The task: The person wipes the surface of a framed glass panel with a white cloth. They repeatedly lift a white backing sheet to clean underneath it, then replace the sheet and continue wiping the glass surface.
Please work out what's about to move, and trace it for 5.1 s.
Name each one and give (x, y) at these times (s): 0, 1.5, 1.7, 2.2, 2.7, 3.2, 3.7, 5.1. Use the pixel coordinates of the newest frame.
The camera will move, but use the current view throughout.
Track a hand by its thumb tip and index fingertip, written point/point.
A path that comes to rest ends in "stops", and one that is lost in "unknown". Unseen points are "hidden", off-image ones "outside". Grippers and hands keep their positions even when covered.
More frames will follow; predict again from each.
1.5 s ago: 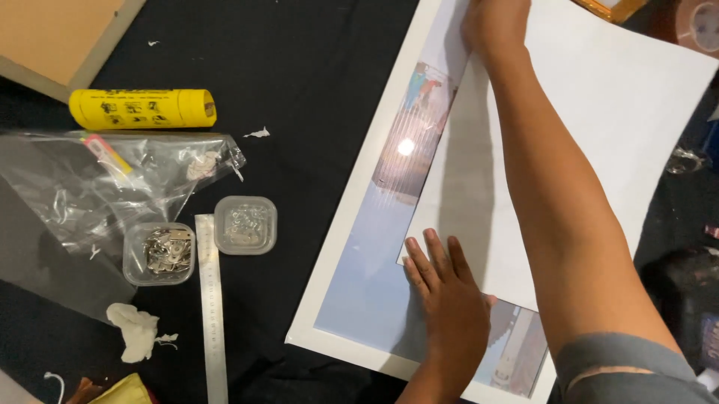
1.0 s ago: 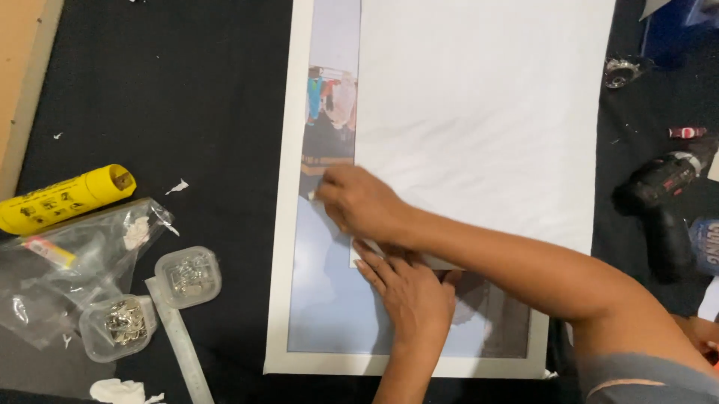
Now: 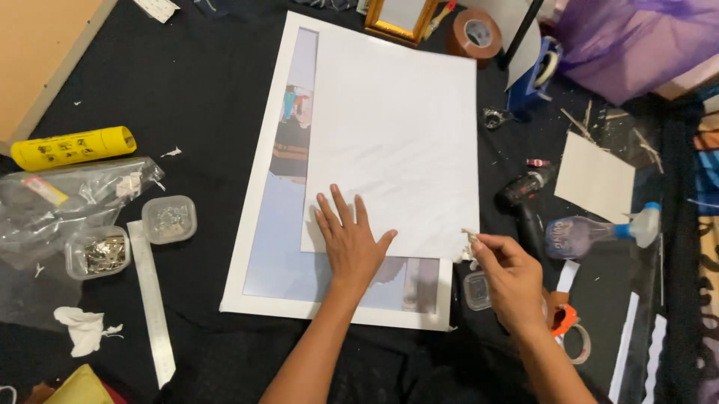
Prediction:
large white paper sheet: (392, 146) (380, 182) (374, 184) (362, 182) (360, 184) (365, 182) (368, 187) (355, 182)
crumpled white wiping cloth: (467, 247) (455, 227) (449, 228) (446, 226) (438, 231) (439, 229) (413, 74) (419, 70)
left hand: (396, 233)/(357, 198) (361, 251)/(334, 202) (369, 234)/(337, 181) (354, 245)/(336, 187) (362, 231)/(334, 185) (361, 235)/(335, 185) stops
right hand: (473, 248)/(476, 238) (464, 228)/(462, 225) (458, 229)/(457, 227) (453, 225)/(453, 224) (446, 229)/(445, 227) (448, 227)/(448, 225) (413, 78)/(413, 79) (424, 75)/(424, 69)

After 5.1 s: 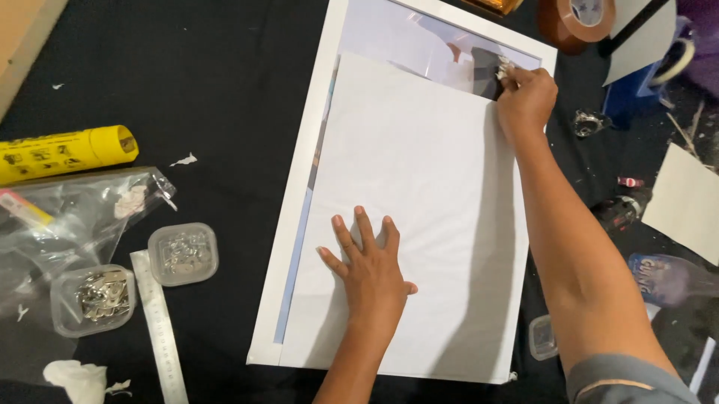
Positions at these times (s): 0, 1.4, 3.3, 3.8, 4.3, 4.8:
large white paper sheet: (411, 213) (413, 214) (425, 200) (426, 206) stops
crumpled white wiping cloth: (504, 72) (521, 79) hidden hidden hidden (476, 40)
right hand: (510, 80)/(511, 70) (522, 85)/(524, 83) (449, 16)/(450, 21) unknown

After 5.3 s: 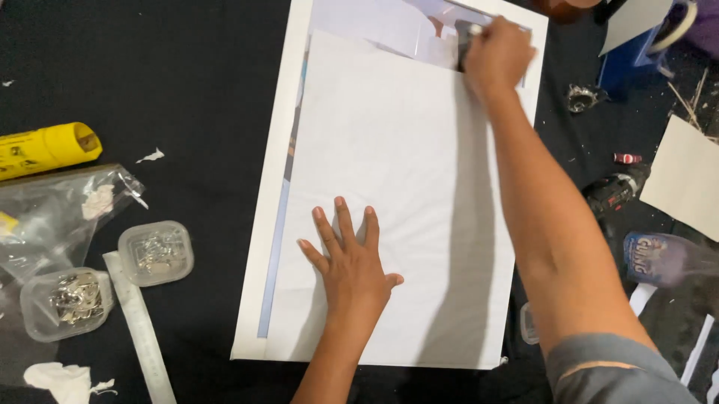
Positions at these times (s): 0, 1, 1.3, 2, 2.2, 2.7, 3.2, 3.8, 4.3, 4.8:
large white paper sheet: (395, 200) (394, 224) (400, 228) (403, 236) (403, 236) (400, 233) (399, 227) (404, 232) (397, 232) (401, 243)
crumpled white wiping cloth: (475, 30) (510, 94) (385, 51) (520, 92) (438, 72) (486, 82) (528, 45) (468, 72) (316, 42) (509, 100)
left hand: (400, 275)/(369, 211) (370, 288)/(370, 229) (388, 310)/(374, 235) (415, 317)/(417, 234) (415, 322)/(417, 234) (414, 323)/(414, 235) (416, 320)/(414, 233) (420, 323)/(418, 234) (421, 317)/(406, 243) (423, 334)/(415, 249)
right hand: (482, 36)/(484, 38) (513, 102)/(514, 100) (389, 55)/(392, 58) (522, 97)/(525, 99) (438, 82)/(433, 81) (486, 95)/(484, 95) (529, 58)/(529, 45) (474, 86)/(468, 83) (321, 58)/(317, 56) (510, 112)/(513, 108)

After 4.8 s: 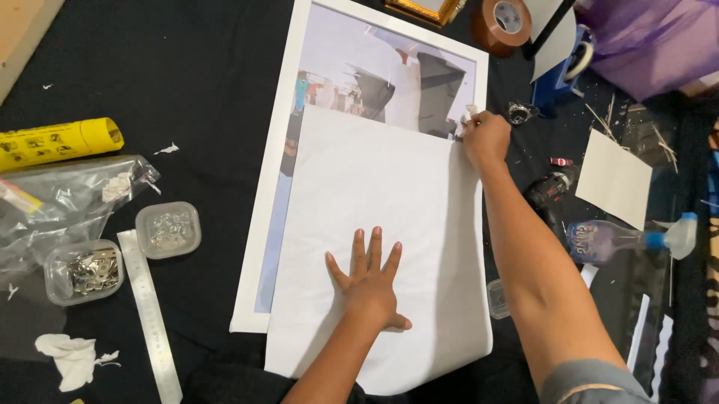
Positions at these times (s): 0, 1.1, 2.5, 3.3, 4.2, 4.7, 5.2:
large white paper sheet: (380, 241) (381, 248) (386, 233) (435, 235) (422, 222) (410, 221) (386, 173)
crumpled white wiping cloth: (470, 116) (368, 93) (459, 97) (534, 279) (497, 289) (480, 293) (471, 281)
left hand: (405, 324)/(393, 247) (412, 310)/(398, 261) (408, 298)/(399, 249) (420, 372)/(417, 319) (400, 329)/(402, 317) (384, 322)/(381, 332) (365, 282)/(372, 278)
right hand: (471, 126)/(474, 123) (366, 110)/(364, 106) (471, 97)/(472, 96) (546, 274)/(544, 263) (494, 286)/(502, 279) (482, 290)/(480, 286) (475, 286)/(462, 273)

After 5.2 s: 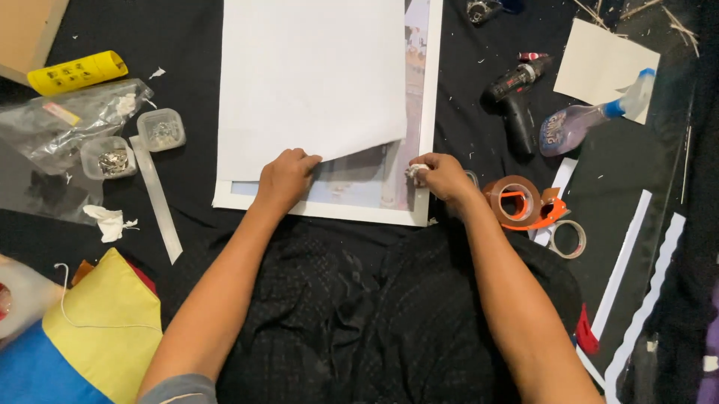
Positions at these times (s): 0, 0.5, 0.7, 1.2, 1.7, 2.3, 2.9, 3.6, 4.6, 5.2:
large white paper sheet: (315, 65) (317, 59) (314, 53) (317, 48) (324, 48) (321, 70) (326, 69) (322, 70) (351, 81) (352, 71)
crumpled white wiping cloth: (417, 173) (375, 184) (329, 178) (435, 43) (364, 6) outside (227, 153) (241, 66) (530, 214) (573, 195)
left hand: (309, 167)/(316, 165) (313, 147)/(287, 103) (314, 150)/(287, 104) (315, 155)/(289, 110) (332, 174)/(304, 120) (342, 182)/(319, 138) (349, 186)/(327, 165) (339, 180)/(329, 142) (355, 170)/(324, 127) (364, 254)/(373, 232)
right hand: (418, 176)/(411, 168) (376, 188)/(380, 187) (332, 184)/(331, 180) (429, 57)/(429, 57) outside outside (251, 159)/(250, 160) (256, 65)/(249, 63) (562, 224)/(562, 222) (496, 282)/(558, 267)

